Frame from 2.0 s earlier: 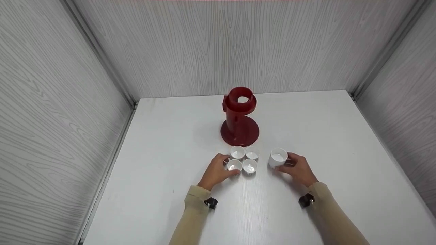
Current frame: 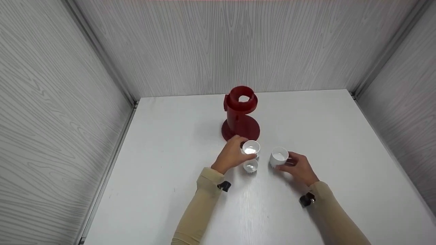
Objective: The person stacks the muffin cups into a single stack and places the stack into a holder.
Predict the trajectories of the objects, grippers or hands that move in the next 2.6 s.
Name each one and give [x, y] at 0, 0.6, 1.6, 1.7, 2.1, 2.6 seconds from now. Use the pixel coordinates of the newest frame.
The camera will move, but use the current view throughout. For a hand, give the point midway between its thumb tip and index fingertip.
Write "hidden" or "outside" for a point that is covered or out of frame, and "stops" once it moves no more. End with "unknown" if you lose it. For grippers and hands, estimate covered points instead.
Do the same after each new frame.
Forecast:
white paper muffin cup: [251, 148] [265, 144] [279, 150] [280, 151] [280, 153] [280, 155]
left hand: [249, 146] [263, 142] [279, 147] [280, 147] [279, 150] [278, 151]

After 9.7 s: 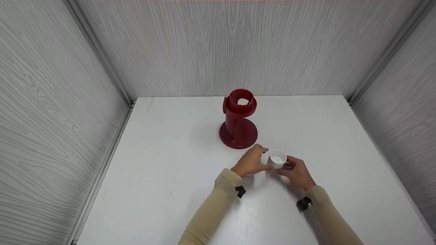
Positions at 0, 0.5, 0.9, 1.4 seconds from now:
left hand: [267, 155] [250, 153] [244, 157] [243, 163]

